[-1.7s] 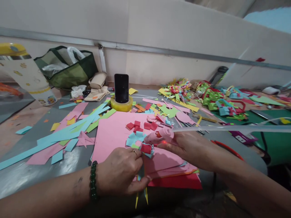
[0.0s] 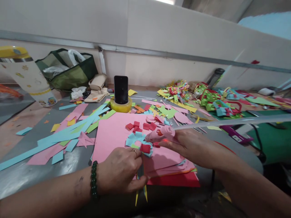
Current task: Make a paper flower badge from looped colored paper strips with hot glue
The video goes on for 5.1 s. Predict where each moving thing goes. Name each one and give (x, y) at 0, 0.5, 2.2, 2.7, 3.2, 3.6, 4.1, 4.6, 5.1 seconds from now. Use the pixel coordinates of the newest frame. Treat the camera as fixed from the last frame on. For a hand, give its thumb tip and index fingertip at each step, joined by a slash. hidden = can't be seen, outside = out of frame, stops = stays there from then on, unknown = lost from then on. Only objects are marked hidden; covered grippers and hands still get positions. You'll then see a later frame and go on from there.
pink hot glue gun: (162, 133) (167, 132) (227, 131) stops
red paper loop: (156, 144) (156, 144) (156, 144) (156, 144) (159, 137) (143, 143) (143, 142) stops
right hand: (157, 141)/(170, 150) (162, 139)/(180, 152) (217, 135)/(232, 145) (169, 145)/(166, 139) (159, 142)/(156, 135) (146, 145)/(142, 141) (146, 144)/(144, 143) (148, 143)/(141, 148) (148, 141)/(142, 148)

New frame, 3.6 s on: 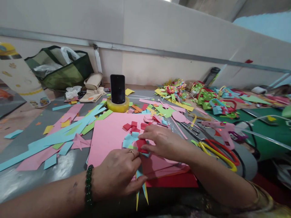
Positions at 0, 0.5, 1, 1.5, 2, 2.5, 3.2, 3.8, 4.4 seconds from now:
red paper loop: (141, 144) (140, 142) (140, 141) (140, 141) (140, 142) (142, 141) (144, 146) (143, 146) (143, 149)
left hand: (145, 176)/(138, 170) (145, 176)/(137, 169) (144, 176)/(137, 169) (144, 176)/(138, 168) (145, 176)/(137, 169) (145, 175)/(137, 169) (141, 173)/(133, 168) stops
right hand: (144, 145)/(139, 142) (143, 145)/(141, 144) (146, 143)/(139, 149) (146, 141)/(140, 149) (143, 144)/(140, 148) (152, 135)/(140, 136) (149, 144)/(144, 141) (150, 142)/(144, 141) (147, 143)/(141, 150)

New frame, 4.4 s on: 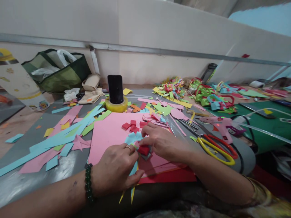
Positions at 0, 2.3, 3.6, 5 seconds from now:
pink hot glue gun: (222, 125) (169, 145) (167, 143) (245, 118)
blue paper flower badge with tails: (138, 145) (142, 153) stops
red paper loop: (143, 147) (147, 157) stops
left hand: (140, 170)/(135, 163) (136, 166)/(133, 168) (135, 166)/(133, 169) (134, 167)/(135, 169)
right hand: (147, 141)/(141, 148) (167, 154)/(185, 163) (166, 151)/(171, 155) (227, 122)/(230, 130)

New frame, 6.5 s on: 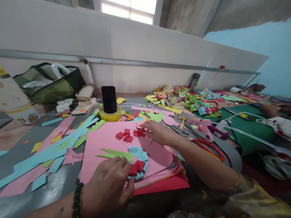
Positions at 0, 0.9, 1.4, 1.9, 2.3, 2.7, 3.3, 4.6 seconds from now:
red paper loop: (142, 132) (145, 136) (133, 154) (137, 157) stops
left hand: (128, 174)/(128, 178) (130, 165)/(128, 168) (130, 151)/(129, 158) (122, 164)/(127, 168) (122, 165)/(132, 163) (123, 165)/(134, 167) (126, 164)/(135, 168) (126, 165)/(134, 167)
right hand: (145, 131)/(139, 128) (147, 135)/(143, 133) (132, 150)/(131, 151) (136, 151)/(136, 154) (137, 153)/(136, 156) (137, 153)/(134, 157) (137, 147)/(135, 149) (141, 153)/(138, 147)

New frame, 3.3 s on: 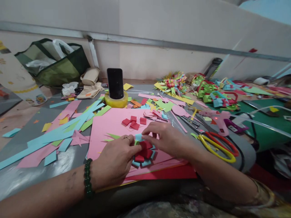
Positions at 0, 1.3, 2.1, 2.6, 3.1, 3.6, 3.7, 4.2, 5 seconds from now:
red paper loop: (147, 154) (147, 154) (147, 154) (147, 154) (147, 154) (147, 154) (147, 153) (146, 155) (146, 160)
red paper loop: (146, 145) (145, 145) (144, 145) (144, 144) (145, 144) (146, 146) (146, 145) (150, 147) (152, 153)
left hand: (133, 151)/(142, 155) (133, 152)/(141, 155) (133, 151)/(142, 155) (135, 151)/(141, 156) (134, 151)/(142, 153) (131, 153)/(137, 153) (135, 153)/(138, 153) (136, 155)/(133, 152) (148, 168)/(143, 159)
right hand: (145, 136)/(143, 138) (149, 142)/(146, 136) (149, 143)/(144, 138) (150, 144)/(145, 141) (152, 145)/(143, 150) (152, 140)/(146, 144) (151, 138)/(146, 140) (151, 142)/(151, 144) (224, 127)/(229, 133)

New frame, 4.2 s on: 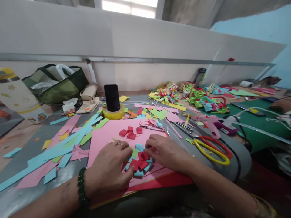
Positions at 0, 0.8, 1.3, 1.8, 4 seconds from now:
pink hot glue gun: (209, 122) (209, 122) (191, 134) (164, 151) (159, 149)
left hand: (133, 165)/(131, 162) (144, 176)/(140, 168) (142, 172)/(139, 166) (142, 174)/(138, 170) (142, 176)/(138, 170)
right hand: (146, 150)/(147, 152) (212, 130)/(218, 136) unknown

